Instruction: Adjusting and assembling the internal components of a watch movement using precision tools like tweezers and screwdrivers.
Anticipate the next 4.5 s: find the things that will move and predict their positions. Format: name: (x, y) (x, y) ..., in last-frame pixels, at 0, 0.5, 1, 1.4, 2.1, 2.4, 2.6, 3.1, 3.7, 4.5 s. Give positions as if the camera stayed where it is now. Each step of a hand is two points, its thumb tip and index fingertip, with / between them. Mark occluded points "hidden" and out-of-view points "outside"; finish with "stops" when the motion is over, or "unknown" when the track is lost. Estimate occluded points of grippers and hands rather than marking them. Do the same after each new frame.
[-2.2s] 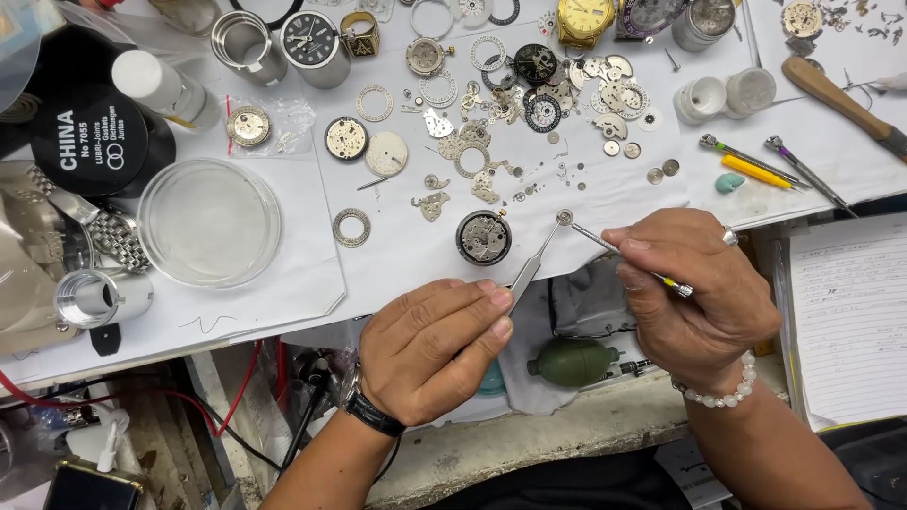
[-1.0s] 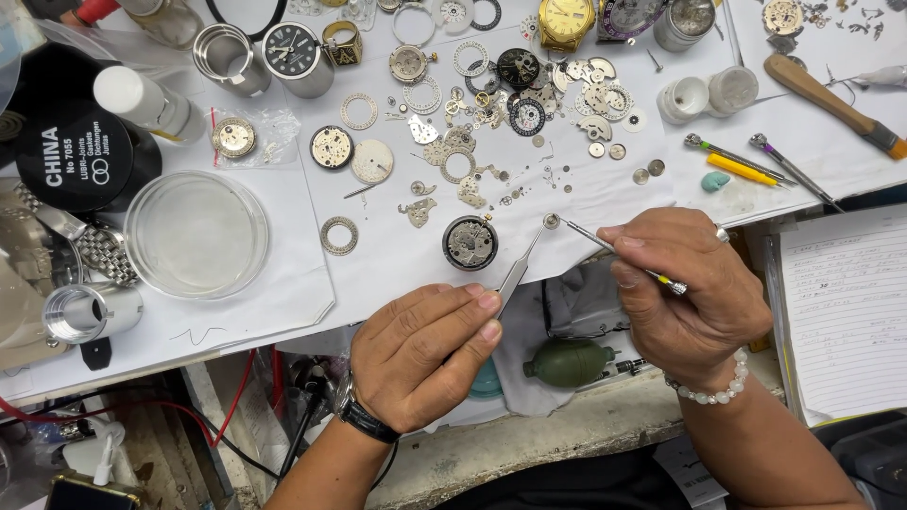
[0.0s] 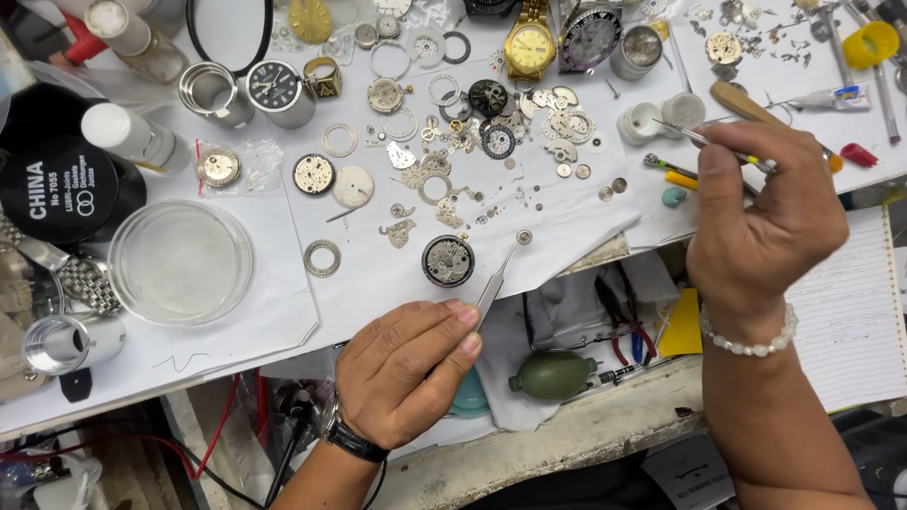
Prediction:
precision screwdriver with yellow band: (713, 143) (701, 139) (715, 195) (606, 239) (597, 242) (595, 244) (595, 245) (597, 246) (598, 246) (723, 143)
right hand: (720, 136)/(718, 131) (709, 131)/(705, 127) (705, 191)/(699, 184) (606, 234)/(609, 227) (594, 238)/(592, 227) (590, 243)/(587, 232) (591, 244)/(587, 234) (584, 246)/(585, 234) (585, 246)/(586, 235) (725, 131)/(720, 126)

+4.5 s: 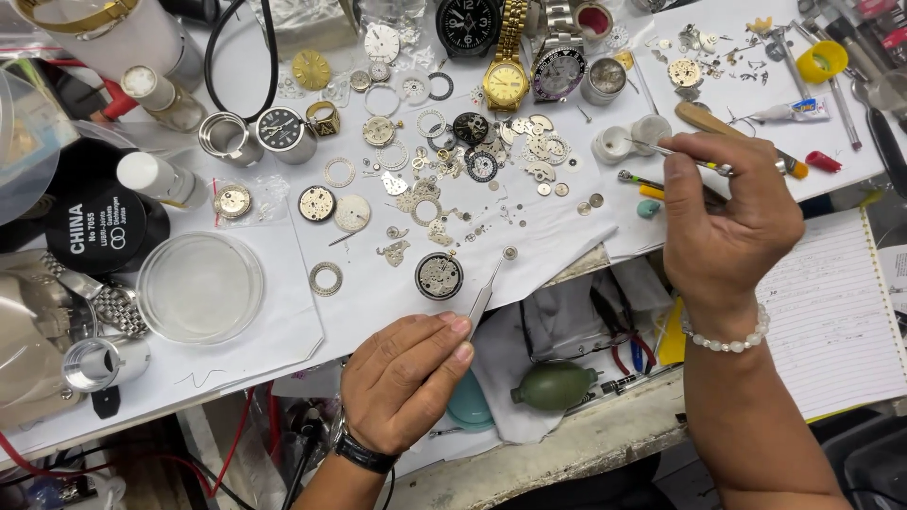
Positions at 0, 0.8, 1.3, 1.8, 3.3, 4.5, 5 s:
precision screwdriver with yellow band: (683, 157) (681, 156) (568, 270) (565, 270) (560, 269) (674, 144) (662, 139)
right hand: (684, 146)/(679, 142) (681, 141)/(681, 141) (570, 277)/(569, 263) (564, 270)/(565, 259) (560, 270)/(558, 258) (686, 129)/(682, 130) (674, 124)/(663, 130)

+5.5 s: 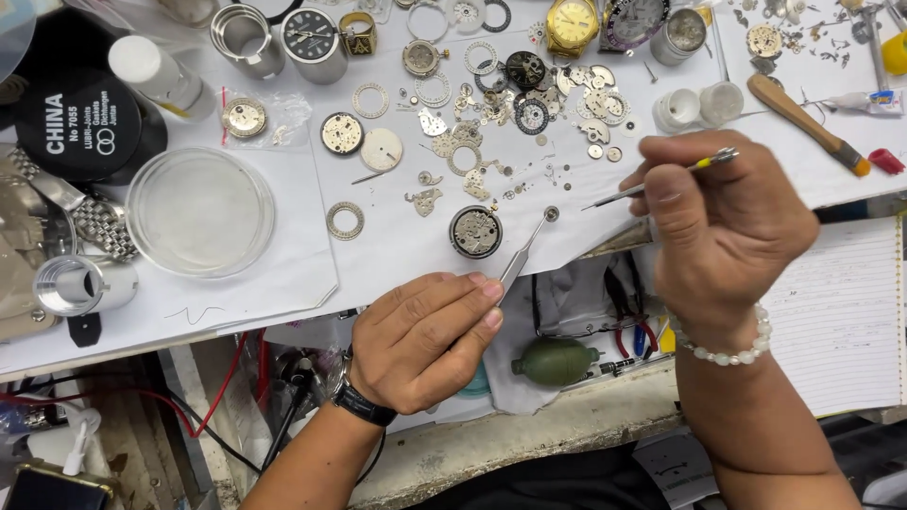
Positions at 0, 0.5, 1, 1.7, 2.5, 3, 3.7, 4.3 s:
steel tweezers: (510, 273) (507, 276) (508, 275) (509, 275) (511, 284) (475, 480) (750, 331) (708, 304)
precision screwdriver with yellow band: (659, 181) (623, 194) (618, 195) (617, 198) (881, 185) (735, 202) (758, 199) (758, 199)
left hand: (491, 306)/(489, 320) (489, 306)/(488, 318) (489, 306)/(488, 321) (489, 307)/(489, 323) (493, 305)/(501, 312) (508, 441)/(498, 454) (543, 356)/(532, 338) (530, 316)/(523, 304)
right hand: (661, 165)/(659, 149) (626, 177)/(617, 160) (614, 181)/(608, 167) (613, 183)/(606, 169) outside (735, 206)/(748, 197) (707, 294)/(736, 286) (680, 261)/(688, 253)

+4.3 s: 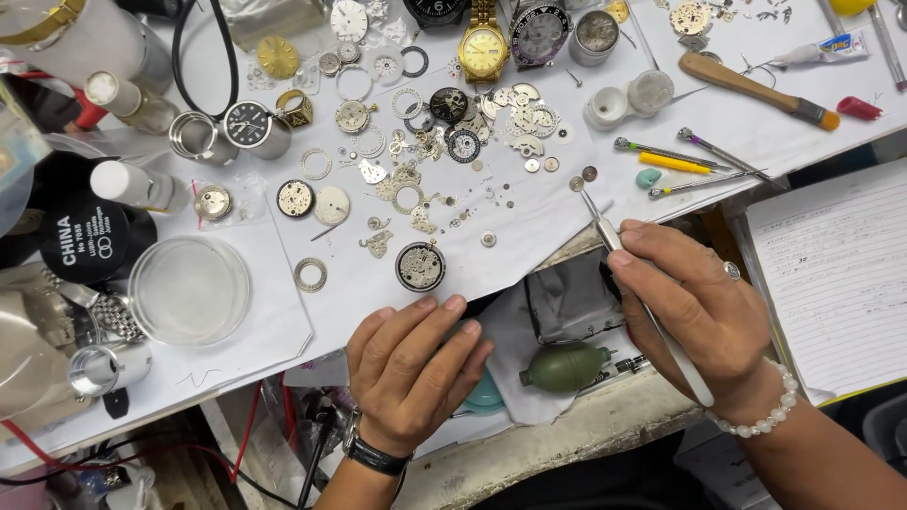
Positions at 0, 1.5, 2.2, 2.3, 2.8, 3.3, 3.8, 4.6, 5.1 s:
steel tweezers: (648, 305) (673, 264) (671, 264) (672, 263) (672, 264) (677, 263) (701, 265) (603, 325) (610, 301)
small round metal barrel disc: (577, 184) (577, 186) (579, 183) (579, 182) (578, 182) (579, 183) (578, 182) (509, 235) (506, 232)
right hand: (619, 264)/(616, 258) (641, 250)/(643, 239) (639, 246)/(640, 239) (639, 247)/(640, 241) (640, 247)/(640, 238) (640, 242)/(643, 235) (658, 243)/(669, 236) (575, 300)/(571, 298) (577, 280)/(581, 279)

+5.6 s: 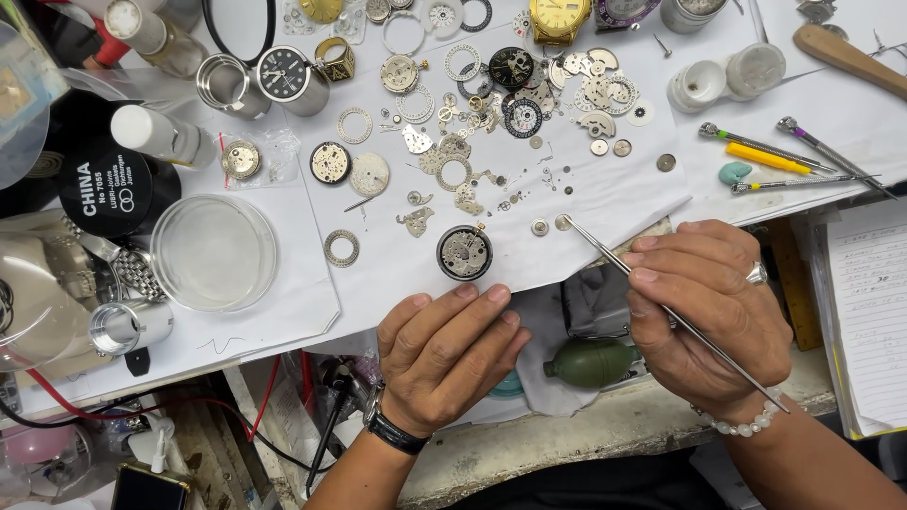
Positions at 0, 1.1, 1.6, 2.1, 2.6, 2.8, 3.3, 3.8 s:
steel tweezers: (669, 312) (669, 311) (678, 319) (672, 335) (662, 336) (654, 332) stops
right hand: (634, 284)/(637, 282) (637, 288)/(637, 283) (642, 294)/(650, 290) (629, 303)/(638, 296) (625, 299)/(628, 297) (616, 295)/(622, 297) (622, 299)/(628, 298) (619, 308)/(623, 302)

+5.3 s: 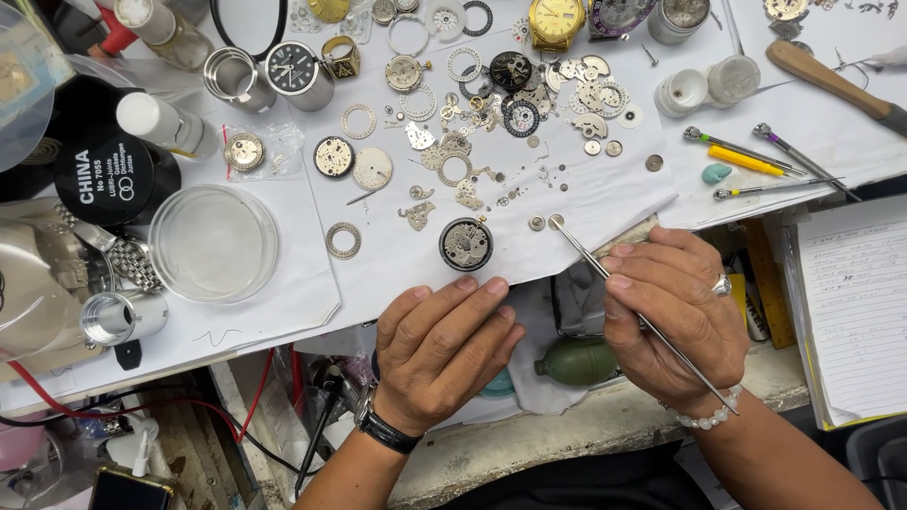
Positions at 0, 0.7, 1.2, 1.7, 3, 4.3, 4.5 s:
steel tweezers: (641, 316) (644, 314) (653, 313) (652, 313) (650, 312) (503, 430) (509, 394)
left hand: (517, 324)/(513, 314) (517, 322)/(512, 315) (517, 323)/(511, 315) (517, 323)/(514, 314) (517, 322)/(512, 315) (557, 349)/(539, 362) (557, 312)/(544, 319)
right hand: (611, 290)/(614, 289) (614, 293)/(615, 288) (620, 290)/(625, 289) (619, 287)/(621, 286) (620, 285)/(620, 285) (716, 177)/(724, 159) (713, 173)/(726, 155)

